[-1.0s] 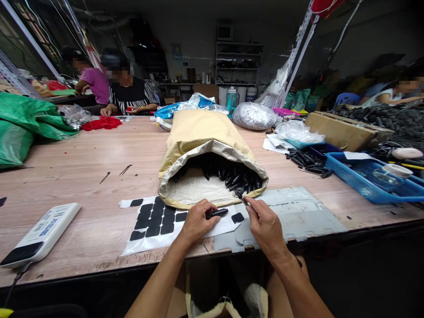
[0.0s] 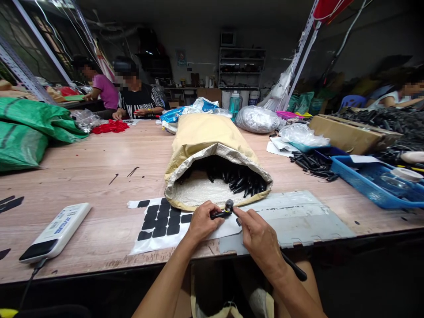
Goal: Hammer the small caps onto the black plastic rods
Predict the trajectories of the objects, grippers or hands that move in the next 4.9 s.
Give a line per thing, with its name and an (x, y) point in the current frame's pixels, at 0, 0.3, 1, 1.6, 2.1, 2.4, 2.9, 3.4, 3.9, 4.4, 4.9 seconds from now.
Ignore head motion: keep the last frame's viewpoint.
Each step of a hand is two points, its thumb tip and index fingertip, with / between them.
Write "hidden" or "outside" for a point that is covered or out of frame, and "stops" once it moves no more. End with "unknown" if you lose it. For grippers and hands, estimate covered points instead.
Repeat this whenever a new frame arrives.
small hammer with black handle: (265, 239) (275, 225) (276, 222) stops
black plastic rod: (221, 215) (221, 216) (222, 214) (219, 209) (220, 209) (220, 210) (245, 272) hidden hidden hidden hidden
left hand: (221, 219)/(222, 215) (222, 220)/(222, 216) (220, 209)/(217, 221) (217, 203)/(219, 217) (217, 203)/(218, 220) (218, 203)/(218, 219) (245, 279)/(240, 283) (233, 290)/(234, 286) (202, 181)/(197, 174) (191, 183)/(192, 179) (222, 217)/(225, 205)
right hand: (247, 220)/(235, 207) (255, 209)/(247, 201) stops

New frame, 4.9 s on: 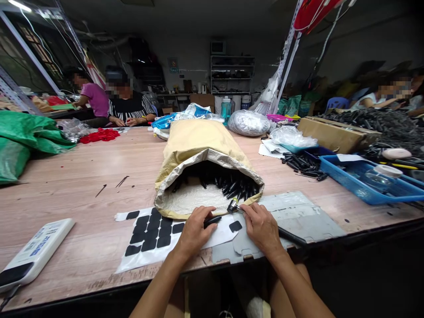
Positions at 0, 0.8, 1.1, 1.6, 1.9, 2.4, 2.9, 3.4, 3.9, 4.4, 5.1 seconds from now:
small hammer with black handle: (268, 224) (251, 242) (250, 242) (253, 244) (263, 230) stops
black plastic rod: (212, 221) (210, 224) (210, 223) (208, 223) (209, 223) (209, 222) (236, 272) hidden hidden hidden hidden
left hand: (214, 225)/(217, 211) (211, 228)/(213, 223) (211, 227)/(212, 224) (211, 227)/(213, 223) (210, 227)/(211, 221) (209, 227)/(210, 221) (237, 273)/(238, 270) (234, 305)/(232, 316) (226, 240)/(225, 250) (185, 190)/(183, 189) (215, 229)/(216, 223)
right hand: (247, 213)/(240, 207) (232, 226)/(222, 214) (232, 230)/(220, 216) (237, 228)/(225, 216) (244, 216)/(235, 209) stops

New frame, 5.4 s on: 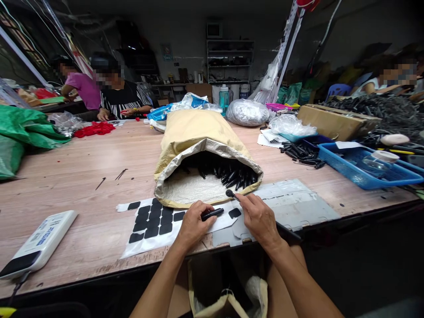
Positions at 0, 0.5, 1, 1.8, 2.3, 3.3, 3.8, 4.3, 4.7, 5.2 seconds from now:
small hammer with black handle: (263, 216) (251, 230) (258, 228) (265, 213) stops
black plastic rod: (212, 214) (209, 213) (212, 212) (213, 213) (237, 249) hidden hidden hidden hidden hidden
black plastic rod: hidden hidden hidden hidden hidden hidden hidden hidden (202, 173) (213, 211)
left hand: (214, 217)/(215, 211) (214, 216)/(217, 212) (214, 215)/(216, 210) (214, 215)/(216, 211) (234, 248)/(236, 248) (243, 314)/(240, 296) (248, 304)/(248, 296) (205, 170)/(202, 173) (204, 175)/(201, 178) (214, 216)/(213, 212)
right hand: (245, 204)/(236, 194) (235, 218)/(221, 206) (240, 214)/(228, 203) (244, 202)/(238, 196) stops

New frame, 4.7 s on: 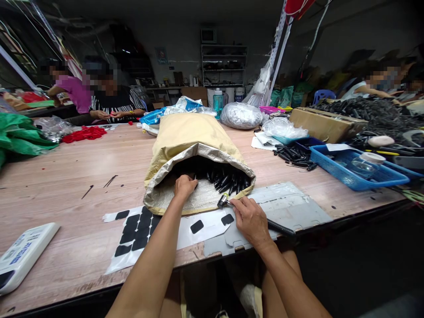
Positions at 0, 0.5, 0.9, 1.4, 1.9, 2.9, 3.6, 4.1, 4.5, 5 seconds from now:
small hammer with black handle: (258, 217) (258, 218) (257, 218) (246, 232) (248, 233) (259, 219) stops
black plastic rod: (194, 178) (205, 219) (206, 220) (205, 219) (204, 219) (203, 221) (236, 289) hidden hidden hidden
left hand: (197, 181)/(194, 184) (206, 224)/(205, 220) (207, 224)/(207, 219) (205, 223)/(205, 218) (205, 224)/(205, 219) (203, 226)/(203, 218) (234, 288)/(234, 299) (230, 284)/(231, 277) (236, 304)/(236, 308) (210, 176)/(207, 179)
right hand: (237, 207)/(230, 201) (237, 208)/(230, 201) (238, 207)/(230, 200) (226, 218)/(216, 207) (230, 220)/(218, 209) (237, 208)/(231, 202) stops

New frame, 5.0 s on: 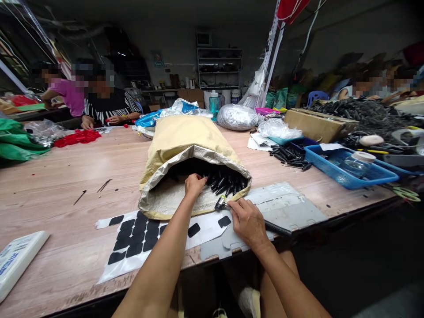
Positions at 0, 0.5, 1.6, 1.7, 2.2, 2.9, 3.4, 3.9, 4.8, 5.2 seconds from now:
small hammer with black handle: (255, 219) (254, 220) (240, 239) (241, 239) (250, 232) (257, 222) stops
black plastic rod: hidden (201, 214) (198, 221) (198, 223) (205, 220) (203, 216) hidden hidden hidden hidden
black plastic rod: hidden hidden hidden hidden hidden hidden hidden hidden (207, 196) (207, 225)
left hand: (206, 178)/(204, 181) (198, 218)/(197, 215) (202, 225)/(204, 221) (202, 225)/(204, 221) (202, 225)/(203, 220) (202, 223)/(201, 218) unknown
right hand: (234, 210)/(228, 204) (234, 210)/(228, 204) (224, 227)/(209, 215) (224, 226)/(210, 215) (232, 217)/(222, 206) (236, 211)/(230, 205) stops

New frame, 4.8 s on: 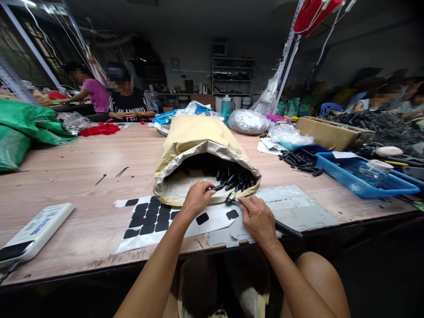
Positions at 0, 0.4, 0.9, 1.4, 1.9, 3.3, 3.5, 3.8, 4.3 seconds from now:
small hammer with black handle: (265, 217) (263, 218) (258, 230) (255, 239) (267, 222) (269, 214) stops
black plastic rod: (217, 188) (215, 215) (215, 215) (213, 214) (214, 214) hidden hidden hidden hidden
left hand: (212, 191)/(215, 189) (216, 220)/(217, 215) stops
right hand: (243, 206)/(238, 200) (242, 206)/(238, 200) (240, 210)/(232, 200) (235, 219)/(225, 208) (246, 206)/(239, 197) (248, 203)/(243, 197) stops

